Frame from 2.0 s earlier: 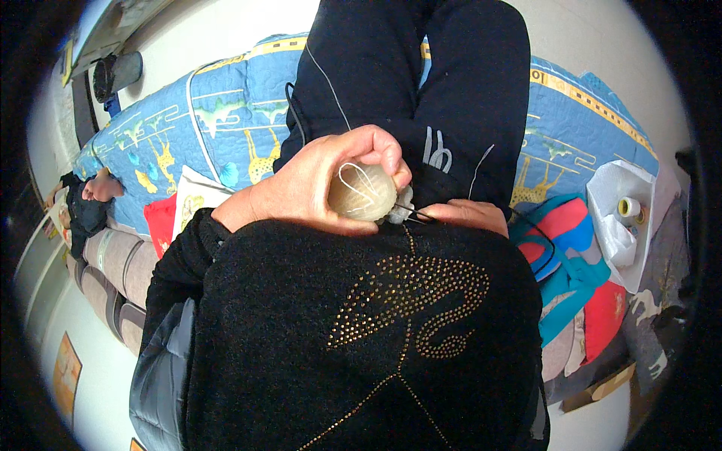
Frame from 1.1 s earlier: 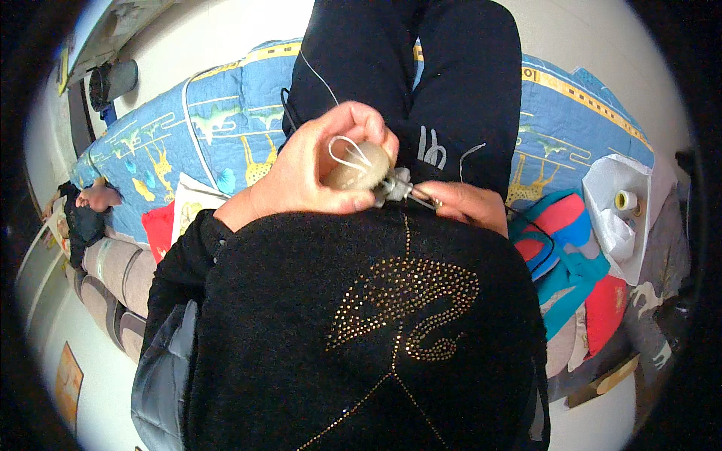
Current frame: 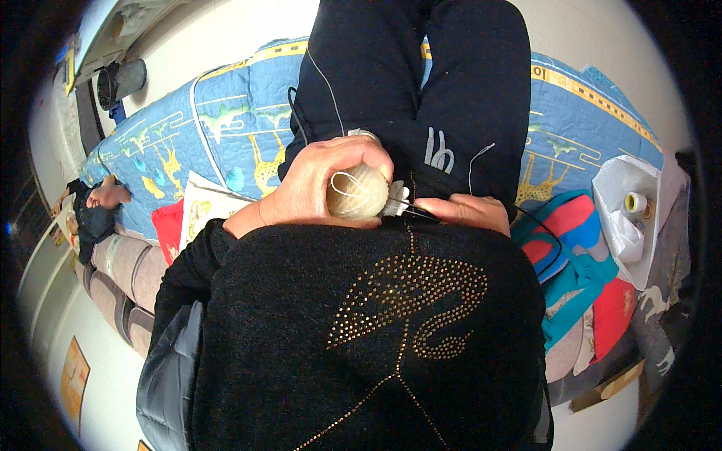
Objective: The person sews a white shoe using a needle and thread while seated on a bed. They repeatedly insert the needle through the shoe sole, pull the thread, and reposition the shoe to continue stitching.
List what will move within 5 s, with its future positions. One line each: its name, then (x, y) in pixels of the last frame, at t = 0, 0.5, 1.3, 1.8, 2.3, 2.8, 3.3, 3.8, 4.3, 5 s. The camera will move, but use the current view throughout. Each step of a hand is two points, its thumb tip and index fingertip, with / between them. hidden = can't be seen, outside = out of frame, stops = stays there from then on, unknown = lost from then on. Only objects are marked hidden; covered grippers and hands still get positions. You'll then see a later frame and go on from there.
white sandal shoe: (360, 191) (359, 189) (354, 86) (370, 92) (366, 86) (354, 77) (360, 74) (361, 78) (342, 85) (340, 189)
sewing awl needle: (419, 211) (418, 210) (409, 126) (401, 105) (424, 95) (387, 88) (389, 80) (395, 99) (389, 93) (399, 199)
white thread: (349, 187) (348, 184) (377, 79) (382, 77) (399, 92) (375, 71) (376, 70) (380, 74) (371, 73) (339, 182)
left hand: (370, 219)/(385, 181) (371, 219)/(382, 179) (359, 71)/(349, 50) (369, 74)/(363, 59) (364, 67)/(355, 50) (349, 52)/(340, 36) (357, 54)/(348, 44) (359, 57)/(353, 45) (365, 73)/(363, 45) (368, 229)/(359, 187)
right hand: (437, 227)/(415, 200) (436, 228)/(414, 198) (409, 107)/(373, 109) (408, 119)/(396, 97) (433, 103)/(410, 91) (395, 91)/(375, 104) (397, 98)/(396, 91) (401, 110)/(381, 119) (397, 102)/(377, 121) (410, 215)/(394, 211)

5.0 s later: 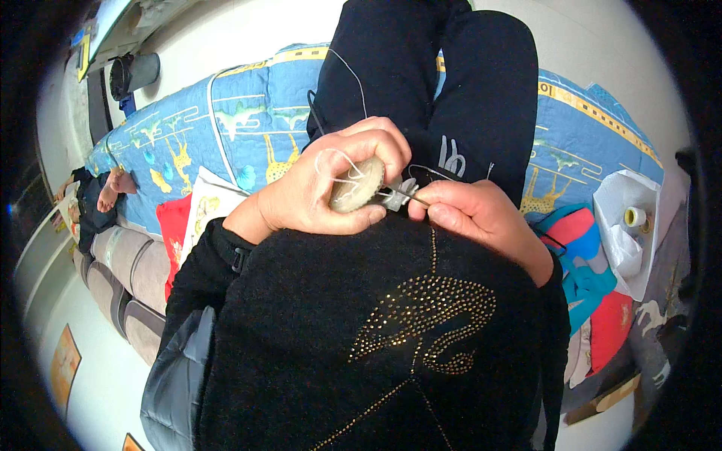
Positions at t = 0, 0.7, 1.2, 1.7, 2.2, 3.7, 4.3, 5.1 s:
white sandal shoe: (362, 186) (338, 176) (353, 149) (366, 131) (356, 147) (387, 163) (382, 166) (384, 117)
sewing awl needle: (415, 200) (432, 218) (457, 105) (543, 155) hidden hidden hidden hidden
white thread: (359, 180) (356, 194) (367, 146) (386, 123) (370, 135) (431, 149) (437, 165) (403, 94)
left hand: (386, 224)/(379, 185) (322, 197)/(320, 177) (357, 168)/(355, 137) (360, 141)/(388, 99) (341, 164)/(384, 104) (388, 162)/(383, 162) (375, 149)/(372, 156) (344, 56)/(341, 77)
right hand: (425, 214)/(409, 211) (458, 234)/(439, 219) (470, 150)/(461, 146) (540, 152)/(542, 145) (399, 152)/(383, 131) (473, 152)/(461, 129) (465, 177)/(469, 174) (407, 136)/(449, 134)

